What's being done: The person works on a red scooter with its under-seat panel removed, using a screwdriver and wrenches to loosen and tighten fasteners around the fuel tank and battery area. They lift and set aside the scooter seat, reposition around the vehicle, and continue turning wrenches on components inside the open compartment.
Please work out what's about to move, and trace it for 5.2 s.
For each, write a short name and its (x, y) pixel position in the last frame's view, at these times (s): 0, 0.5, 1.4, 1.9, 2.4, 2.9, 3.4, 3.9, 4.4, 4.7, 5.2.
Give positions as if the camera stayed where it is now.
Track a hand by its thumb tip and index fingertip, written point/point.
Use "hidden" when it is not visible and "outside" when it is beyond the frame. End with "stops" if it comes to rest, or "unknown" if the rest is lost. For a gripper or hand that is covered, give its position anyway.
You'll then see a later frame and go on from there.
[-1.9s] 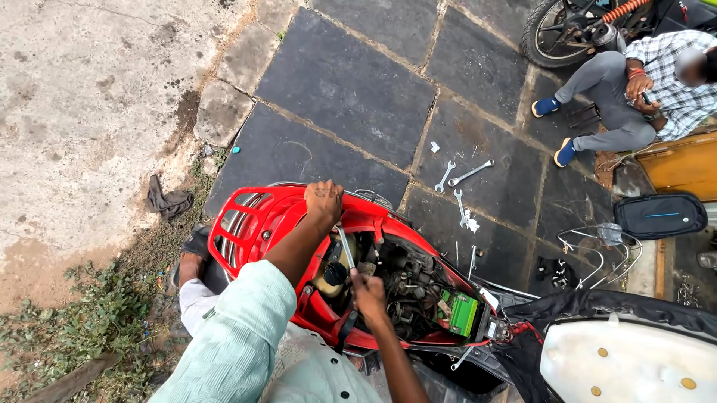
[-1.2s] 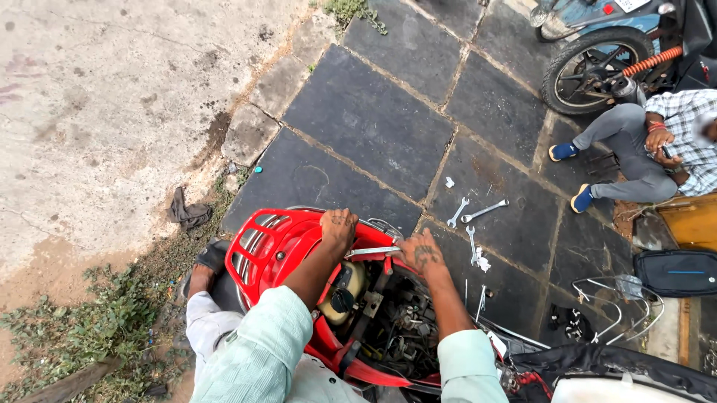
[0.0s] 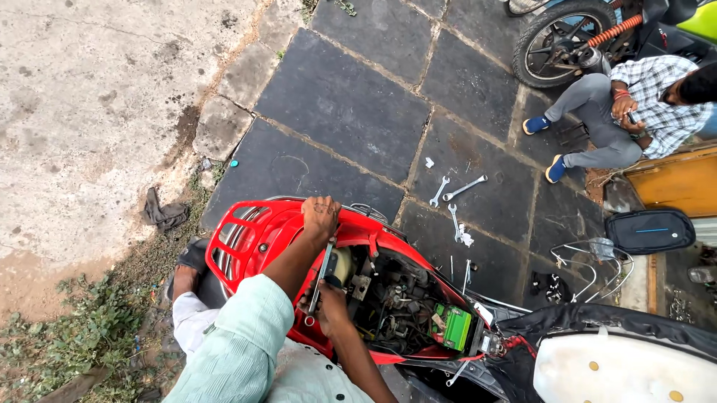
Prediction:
long silver ring wrench: (320, 280) (359, 258) (357, 267) (356, 263) (330, 281) (364, 254) (341, 276) (372, 251) (334, 279) (338, 283) (370, 257)
left hand: (331, 223)/(330, 211) (333, 226)/(331, 210) (331, 216)/(330, 207) (339, 247)/(339, 234) (333, 233)/(321, 234) (333, 234)/(326, 235) stops
right hand: (322, 278)/(313, 285) (353, 256)/(368, 270) (351, 265)/(351, 272) (350, 256)/(352, 259) (331, 260)/(323, 266) (356, 250)/(357, 252) (344, 289)/(342, 297) (401, 250)/(395, 260) (333, 320)/(331, 312) (343, 313)/(337, 318) (400, 262)/(394, 270)

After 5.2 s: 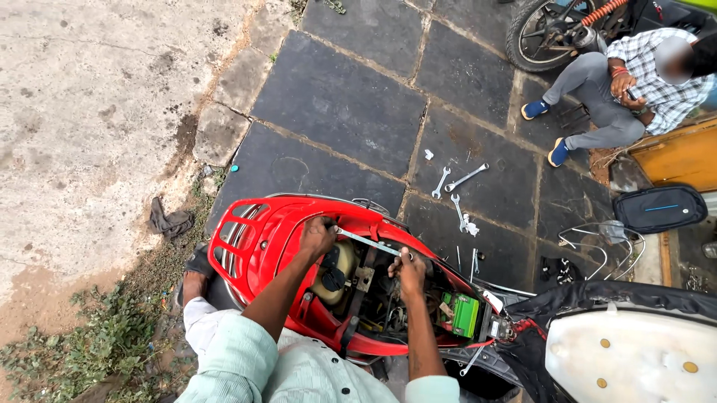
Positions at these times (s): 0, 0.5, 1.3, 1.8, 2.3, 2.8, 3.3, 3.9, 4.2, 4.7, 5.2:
long silver ring wrench: (373, 244) (362, 257) (372, 242) (337, 270) (365, 252) (347, 269) (365, 245) (350, 268) (363, 249) (350, 266) (334, 277)
right hand: (404, 247)/(398, 255) (385, 275)/(384, 277) (409, 247)/(404, 252) (347, 306)/(347, 308) (384, 245)/(384, 242) (347, 269)/(346, 279) (370, 254)/(378, 265) (352, 272)/(351, 282) (365, 258)/(372, 269) (352, 273)/(351, 279) (335, 277)/(327, 292)

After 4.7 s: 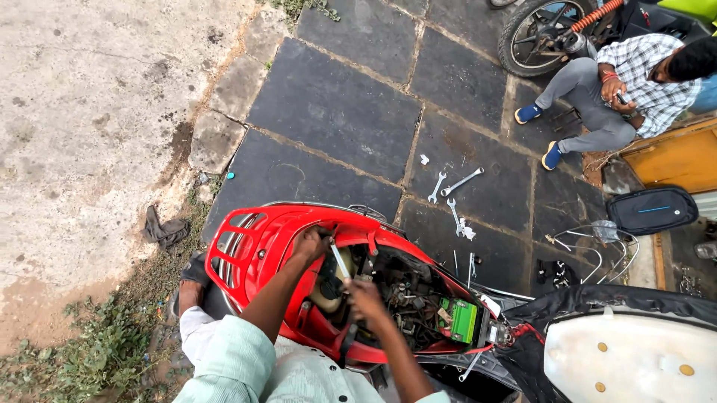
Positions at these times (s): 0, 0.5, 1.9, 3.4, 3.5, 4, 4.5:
long silver ring wrench: (344, 270) (328, 281) (372, 306) (380, 286) (382, 286) (414, 239) (360, 285)
left hand: (331, 233)/(327, 229) (332, 235)/(330, 233) (319, 239)/(329, 231) (373, 243)/(366, 238) (373, 245)/(365, 238) (374, 248)/(369, 242) (378, 247)/(372, 240)
right hand: (346, 276)/(345, 283) (328, 281)/(320, 296) (371, 315)/(363, 329) (380, 282)/(372, 291) (380, 280)/(374, 289) (385, 249)/(384, 240) (372, 250)/(366, 253)

